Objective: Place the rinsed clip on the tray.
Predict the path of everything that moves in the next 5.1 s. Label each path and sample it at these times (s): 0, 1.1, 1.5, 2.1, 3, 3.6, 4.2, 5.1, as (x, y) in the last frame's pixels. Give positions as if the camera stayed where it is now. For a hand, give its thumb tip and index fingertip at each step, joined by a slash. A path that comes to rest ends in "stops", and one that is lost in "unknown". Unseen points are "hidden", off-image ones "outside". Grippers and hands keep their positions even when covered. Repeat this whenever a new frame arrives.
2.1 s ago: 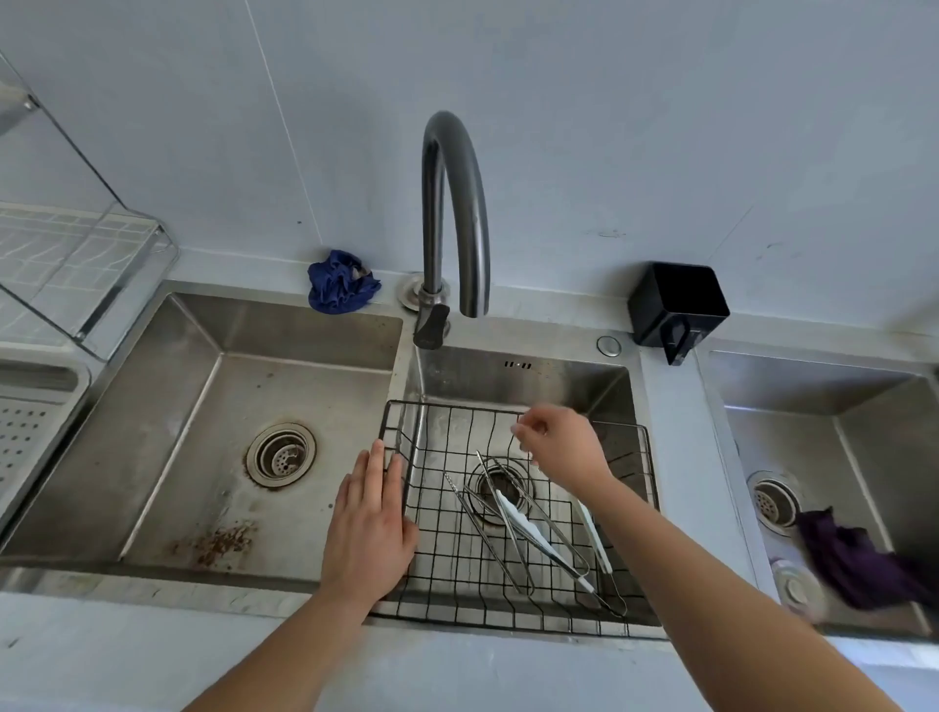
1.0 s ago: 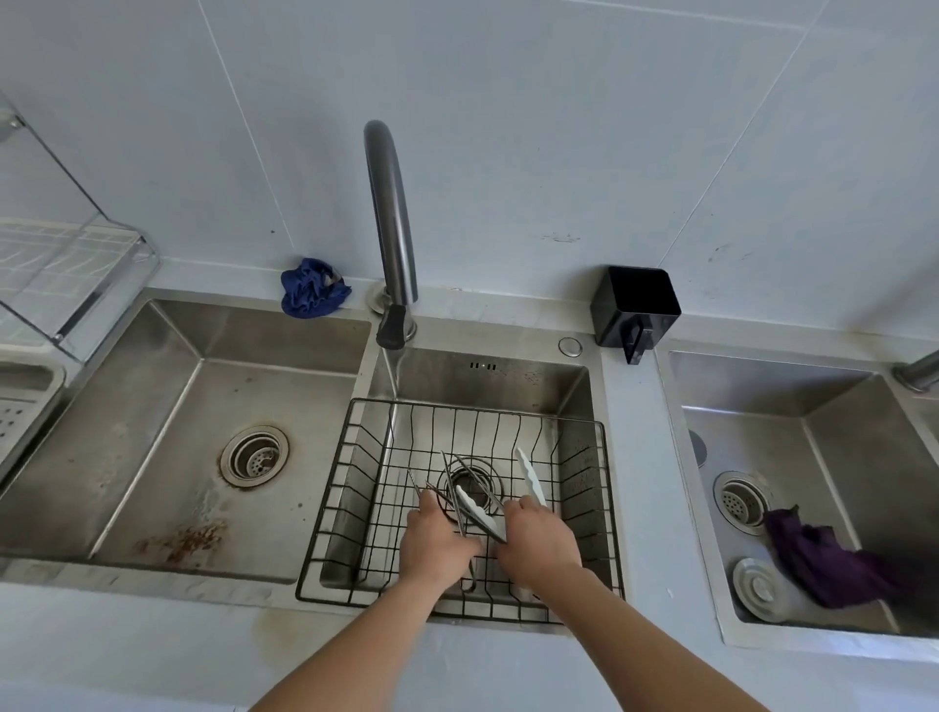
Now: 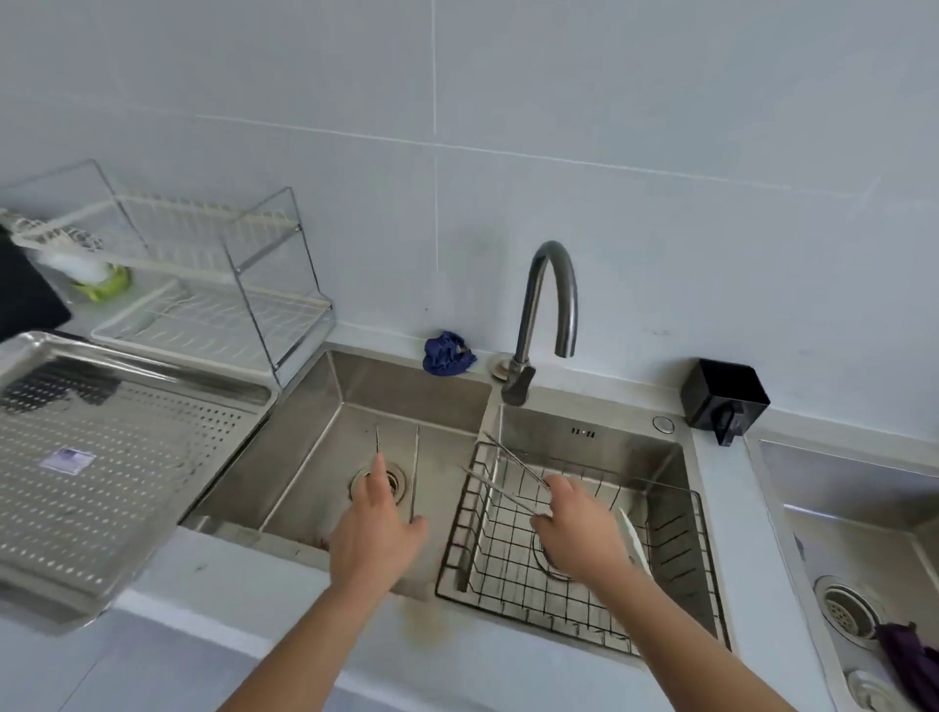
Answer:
thin metal tongs: (398, 477) outside (34, 505) (77, 500) (74, 505) (61, 498) stops
thin metal tongs: (516, 482) (177, 440) (161, 442) (174, 451) (181, 459) (163, 454) stops
white-tipped tongs: (624, 546) (624, 546) (624, 546) (624, 546) (624, 546) (624, 546) (624, 546) (607, 558)
left hand: (420, 511)/(371, 449) (13, 532)/outside (51, 500)/outside (78, 506)/(35, 473) (109, 461)/(95, 412) (234, 461)/(233, 408) (431, 498)/(430, 437) (505, 532)/(492, 480)
right hand: (535, 509)/(543, 477) (179, 453)/(192, 428) (163, 443)/(171, 435) (159, 452)/(171, 441) (152, 441)/(184, 416) (268, 456)/(302, 431) (471, 494)/(502, 472) (575, 571)/(636, 523)

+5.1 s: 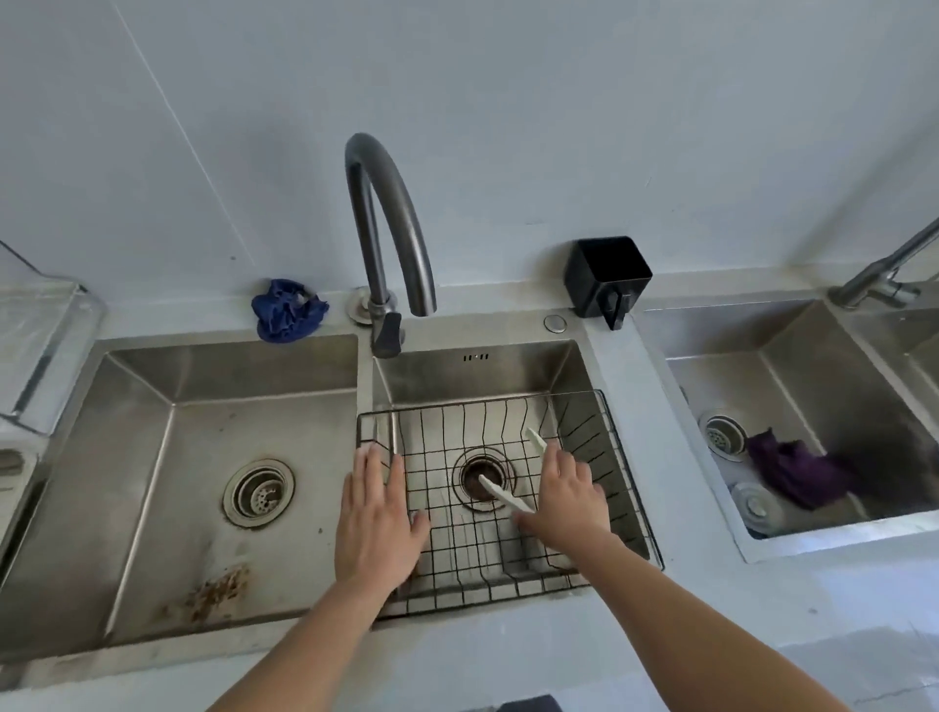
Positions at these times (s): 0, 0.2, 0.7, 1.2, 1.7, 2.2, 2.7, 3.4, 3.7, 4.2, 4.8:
white-tipped tongs: (534, 484) (530, 480) (509, 453) (405, 451) (216, 529) outside outside outside outside outside outside
left hand: (424, 508)/(394, 455) (424, 513)/(393, 459) (417, 506)/(388, 453) (324, 530)/(269, 483) (86, 679)/outside outside outside outside outside outside outside
right hand: (506, 513)/(553, 441) (512, 513)/(553, 441) (496, 489)/(527, 414) (395, 503)/(412, 396) (201, 600)/(206, 460) outside outside outside outside outside outside

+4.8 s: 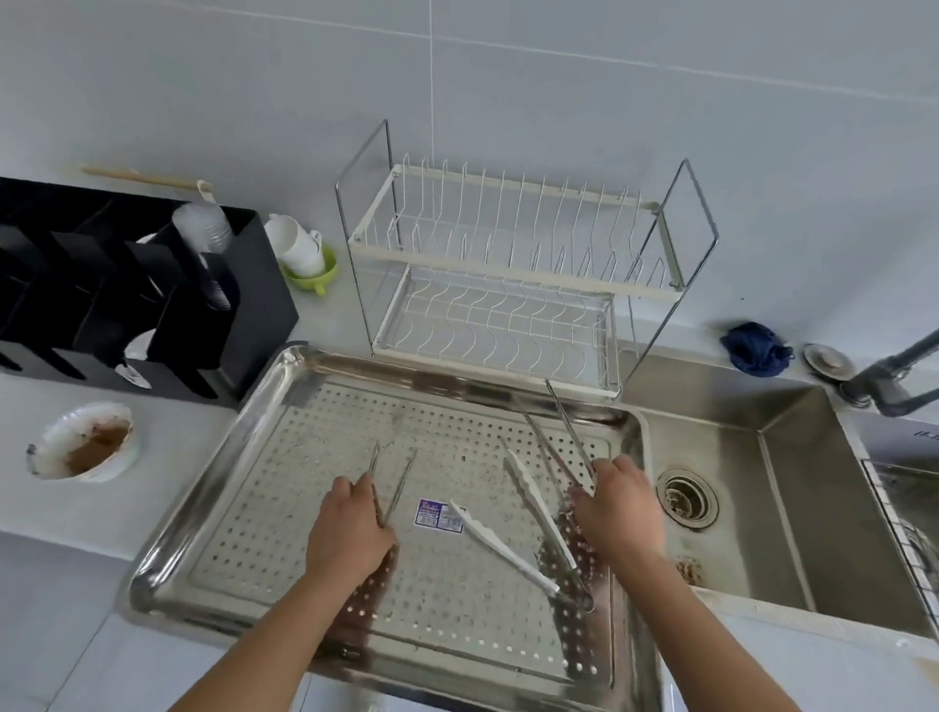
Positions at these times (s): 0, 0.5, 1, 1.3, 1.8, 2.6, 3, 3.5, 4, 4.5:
thin metal tongs: (384, 499) (374, 504) (367, 508) (360, 505) (361, 504) (359, 509) stops
thin metal tongs: (565, 445) (431, 512) (446, 519) (434, 520) (423, 516) (415, 521) (414, 520) (407, 531) stops
white-tipped tongs: (528, 536) (528, 536) (528, 536) (528, 536) (528, 536) (528, 536) (528, 536) (532, 526) (508, 539) (475, 543)
left hand: (391, 523)/(371, 484) (386, 522)/(364, 478) (382, 528)/(350, 471) (372, 516)/(347, 459) (370, 520)/(351, 480) (370, 523)/(346, 475) (369, 515)/(343, 477) (324, 497)/(327, 454) (321, 496)/(326, 461) (320, 497)/(326, 463)
right hand: (572, 485)/(587, 470) (412, 561)/(433, 570) (411, 535)/(462, 520) (403, 544)/(445, 526) (392, 537)/(436, 522) (389, 543)/(430, 528) (394, 534)/(441, 522) (519, 555)/(578, 499) (487, 558)/(536, 545) (443, 544)/(514, 526)

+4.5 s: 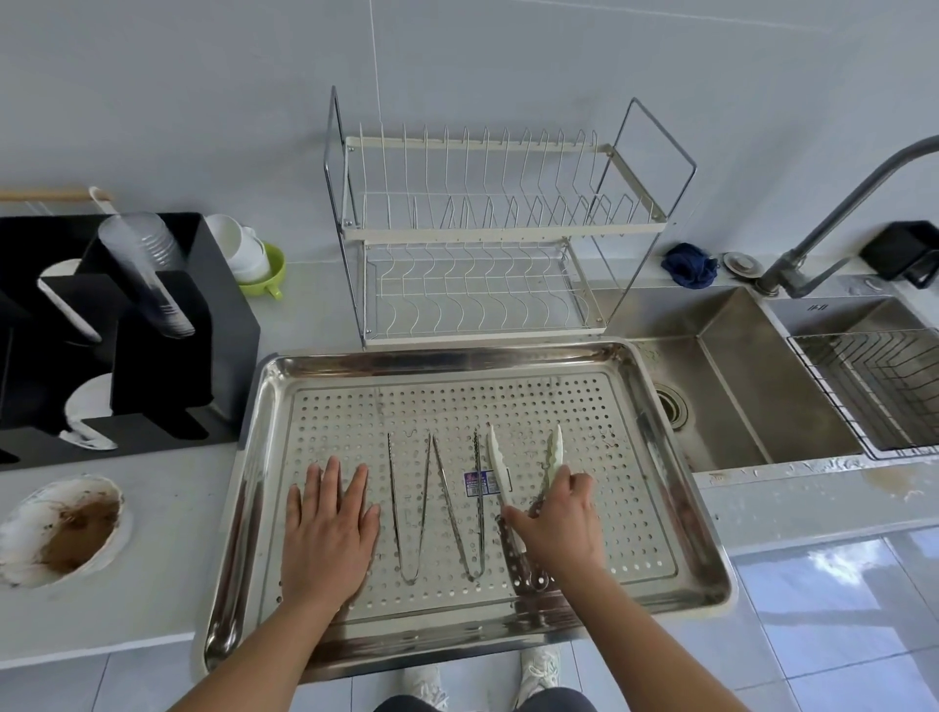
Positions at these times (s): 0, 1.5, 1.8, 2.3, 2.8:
right hand: (502, 507)/(557, 470) (447, 544)/(472, 532) (447, 542)/(473, 533) (528, 497)/(532, 484) (556, 496)/(564, 476)

